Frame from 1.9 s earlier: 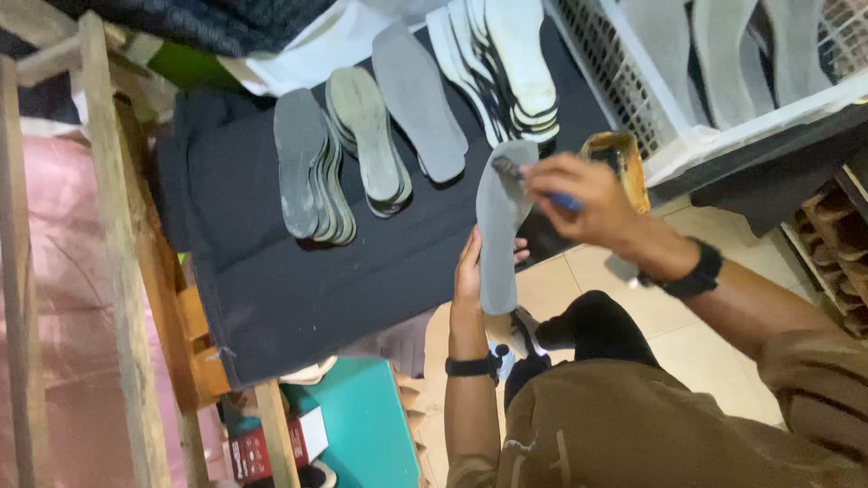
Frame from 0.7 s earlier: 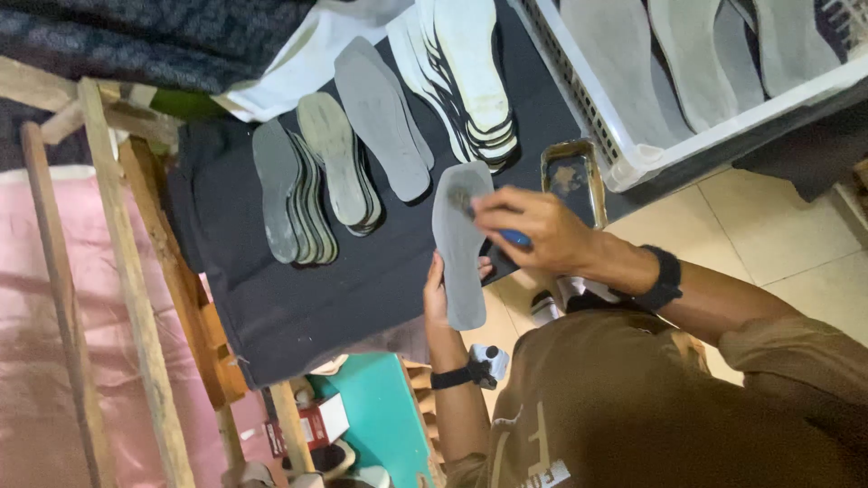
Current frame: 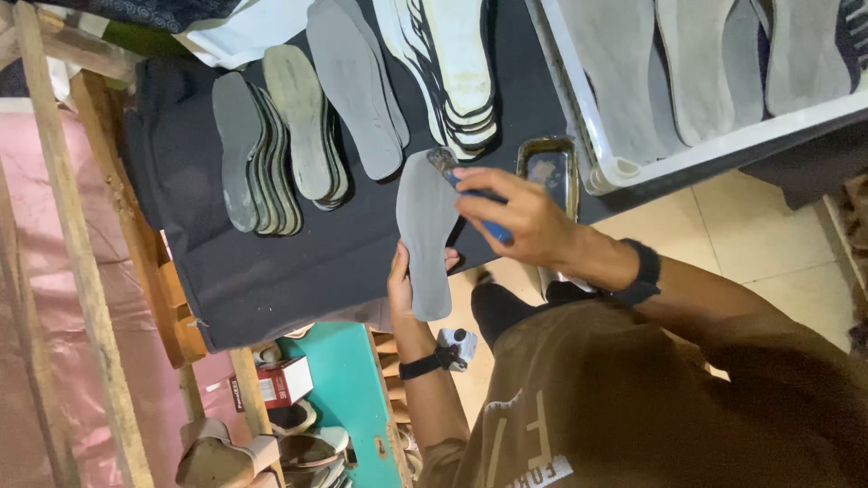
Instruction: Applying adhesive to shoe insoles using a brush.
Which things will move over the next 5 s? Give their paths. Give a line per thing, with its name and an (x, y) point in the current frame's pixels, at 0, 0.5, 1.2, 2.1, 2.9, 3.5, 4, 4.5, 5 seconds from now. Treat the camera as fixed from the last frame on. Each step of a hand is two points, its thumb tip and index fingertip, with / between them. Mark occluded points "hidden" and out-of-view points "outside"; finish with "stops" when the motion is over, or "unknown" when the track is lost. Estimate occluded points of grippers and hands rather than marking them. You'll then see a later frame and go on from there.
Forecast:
grey insole: (426, 233) (433, 234) (431, 234) (440, 235) (435, 242) (440, 245) (439, 240) stops
blue-handled glue brush: (471, 198) (482, 208) (465, 225) (444, 245) (436, 271) (416, 277) (402, 293) (408, 287) (418, 242)
left hand: (398, 245)/(426, 233) (406, 248)/(430, 233) (403, 249)/(425, 229) (413, 244)/(439, 223) (409, 246)/(433, 224) (415, 246)/(443, 228) (413, 243)/(442, 226) stops
right hand: (475, 226)/(462, 212) (475, 227)/(470, 215) (466, 240)/(458, 237) (449, 251)/(434, 248) (439, 270)/(433, 270) (418, 279)/(411, 276) (414, 288)/(395, 287) (415, 282)/(400, 280) (418, 247)/(407, 246)

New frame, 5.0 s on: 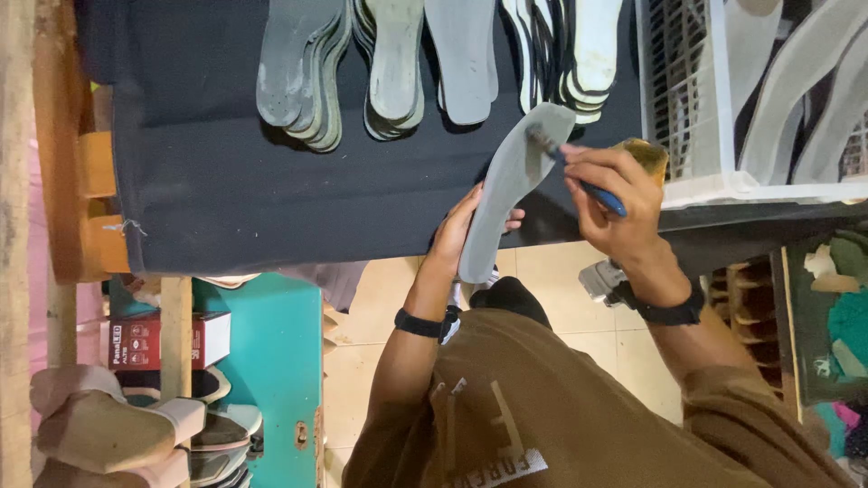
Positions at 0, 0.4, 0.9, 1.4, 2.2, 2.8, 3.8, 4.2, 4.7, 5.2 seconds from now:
grey insole: (503, 190) (500, 185) (500, 186) (500, 186) (500, 185) (498, 179) (494, 177) (492, 182) (491, 187) (551, 231)
blue-handled glue brush: (576, 174) (528, 262) (548, 199) (559, 207) (562, 182) (537, 255) (642, 235) (647, 177) (621, 181) (620, 183)
left hand: (476, 189)/(502, 179) (471, 187)/(495, 176) (472, 188)/(496, 175) (469, 189)/(492, 176) (469, 189)/(492, 176) (460, 186)/(494, 180) (463, 183)/(493, 177) (464, 185)/(490, 176) (463, 189)/(487, 179) (525, 213)/(546, 225)
right hand: (564, 182)/(564, 175) (525, 275)/(522, 268) (557, 199)/(551, 192) (553, 219)/(552, 210) (562, 192)/(563, 182) (543, 267)/(538, 253) (644, 242)/(647, 236) (646, 199)/(647, 173) (590, 229)/(613, 186) (693, 226)/(711, 184)

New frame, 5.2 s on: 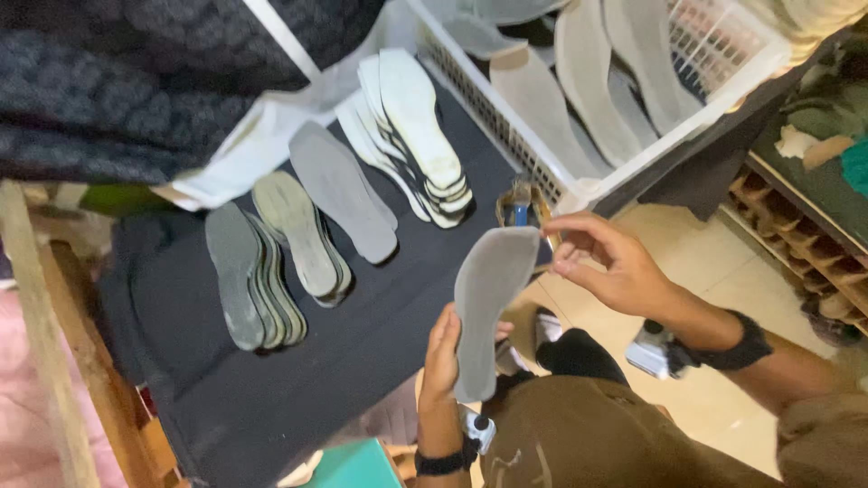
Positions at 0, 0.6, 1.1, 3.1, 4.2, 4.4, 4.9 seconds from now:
grey insole: (484, 309) (582, 197) (613, 3) hidden hidden hidden hidden
grey insole: (345, 192) (345, 192) (345, 192) (345, 192) (345, 192) (336, 201) (365, 303)
left hand: (452, 310)/(481, 305) (478, 308)/(503, 292) (471, 299)/(472, 287) (361, 378)/(373, 365) (338, 403)/(354, 386) (341, 400)/(356, 387) (377, 366)/(378, 336)
right hand: (562, 263)/(552, 225) (673, 90)/(655, 82) outside (423, 193)/(416, 187) (361, 256)/(374, 216) (353, 261)/(372, 222) (419, 355)/(424, 330)

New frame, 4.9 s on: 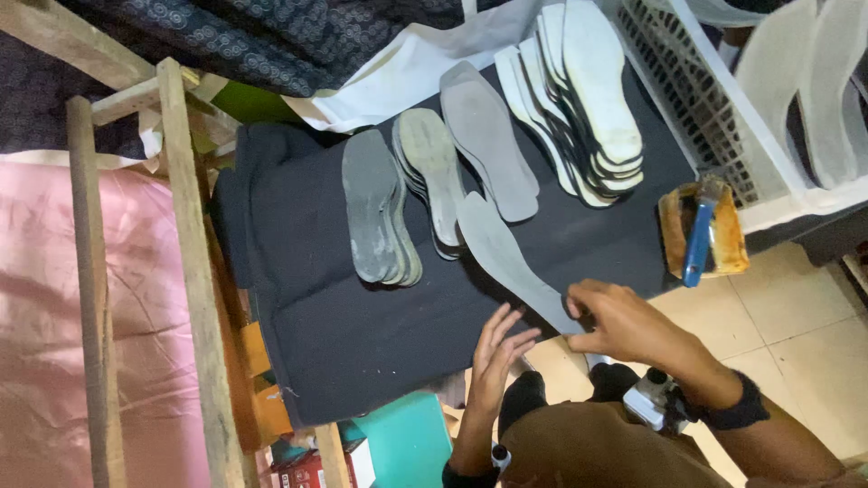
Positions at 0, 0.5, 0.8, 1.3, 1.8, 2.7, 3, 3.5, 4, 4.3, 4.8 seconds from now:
blue-handled glue brush: (701, 230) (701, 230) (701, 230) (700, 249) (718, 250) (753, 268) (766, 285) (773, 301) (792, 260) (797, 266) (667, 282)
grey insole: (515, 268) (543, 305) (540, 304) (535, 304) (545, 308) (552, 308) (551, 305) (535, 298) (546, 300) (560, 299) (559, 305)
left hand: (507, 339)/(506, 307) (545, 300)/(553, 281) (525, 315)/(567, 293) (527, 327)/(557, 289) (544, 330)/(567, 293) (543, 329)/(579, 294) (536, 329)/(574, 290) (526, 324)/(562, 282) (513, 302)/(551, 273) (524, 297)/(560, 270) (522, 298)/(569, 279)
right hand: (573, 340)/(583, 315) (653, 365)/(654, 345) (743, 324)/(740, 297) (722, 307)/(717, 283) (752, 308)/(744, 285) (786, 290)/(802, 276) (792, 299)/(816, 289) (793, 305)/(827, 298) (816, 276)/(817, 266) (824, 293)/(817, 280) (677, 311)/(675, 302)

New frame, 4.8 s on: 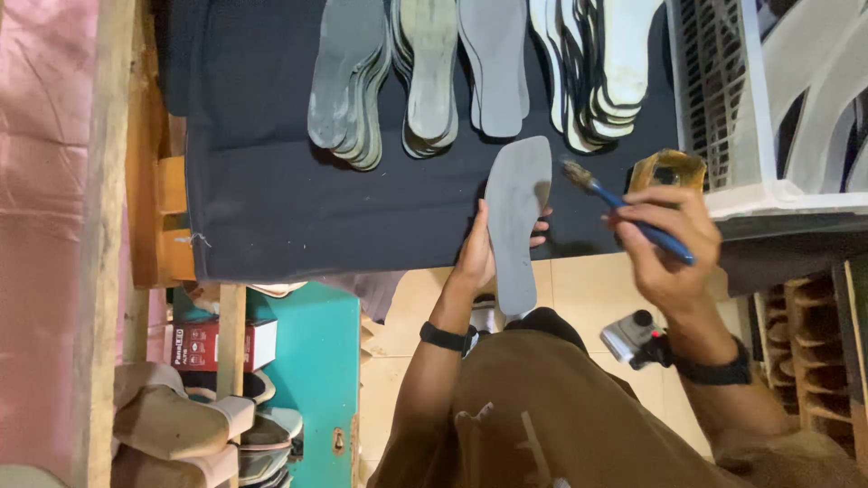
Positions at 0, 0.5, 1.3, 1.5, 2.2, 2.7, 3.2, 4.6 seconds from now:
blue-handled glue brush: (624, 209) (552, 194) (533, 238) (575, 198) (571, 217) (534, 270) (567, 208) (610, 232)
left hand: (481, 198)/(531, 194) (478, 202)/(525, 208) (463, 200)/(518, 191) (473, 204)/(522, 211) (468, 202)/(526, 211) (468, 199)/(520, 204) (477, 201)/(526, 212) (484, 208)/(529, 212)
right hand: (626, 223)/(628, 212) (550, 212)/(547, 198) (527, 256)/(528, 244) (571, 203)/(569, 193) (568, 232)/(567, 222) (536, 281)/(533, 273) (574, 233)/(563, 223) (597, 245)/(600, 233)

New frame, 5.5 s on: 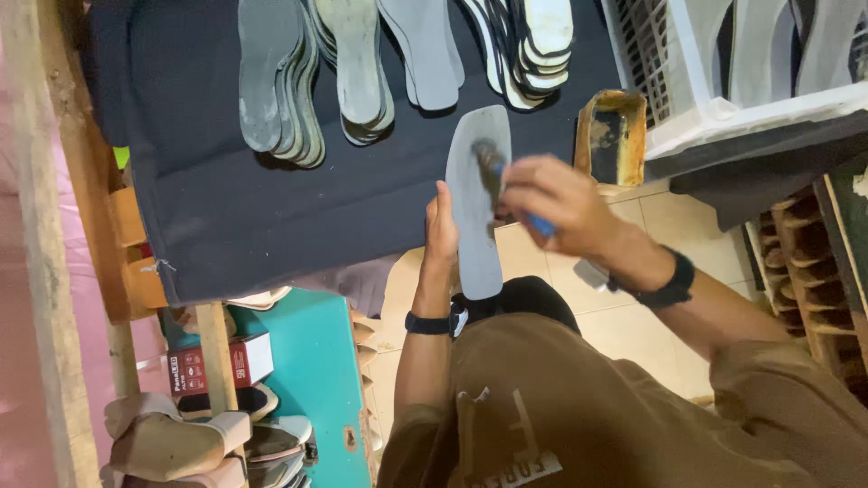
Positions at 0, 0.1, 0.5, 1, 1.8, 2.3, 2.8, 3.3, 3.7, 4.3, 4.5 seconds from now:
blue-handled glue brush: (513, 190) (502, 220) (529, 177) (510, 225) (558, 193) (543, 229) (535, 243) (531, 207) (539, 226) (532, 267) (523, 245)
left hand: (437, 183)/(479, 181) (431, 182)/(475, 180) (427, 183)/(481, 186) (429, 185)/(479, 187) (444, 185)/(494, 190) (454, 182)/(503, 198) (435, 199)/(482, 195) (437, 200)/(476, 195) (440, 191)/(496, 202) (435, 196)/(478, 191) (428, 199)/(475, 195)
right hand: (516, 196)/(509, 190) (509, 236)/(499, 225) (521, 194)/(519, 188) (505, 241)/(501, 231) (562, 202)/(557, 198) (543, 246)/(543, 239) (546, 262)/(534, 258) (533, 231)/(528, 220) (545, 248)/(537, 238) (530, 282)/(522, 269) (520, 261)/(517, 249)

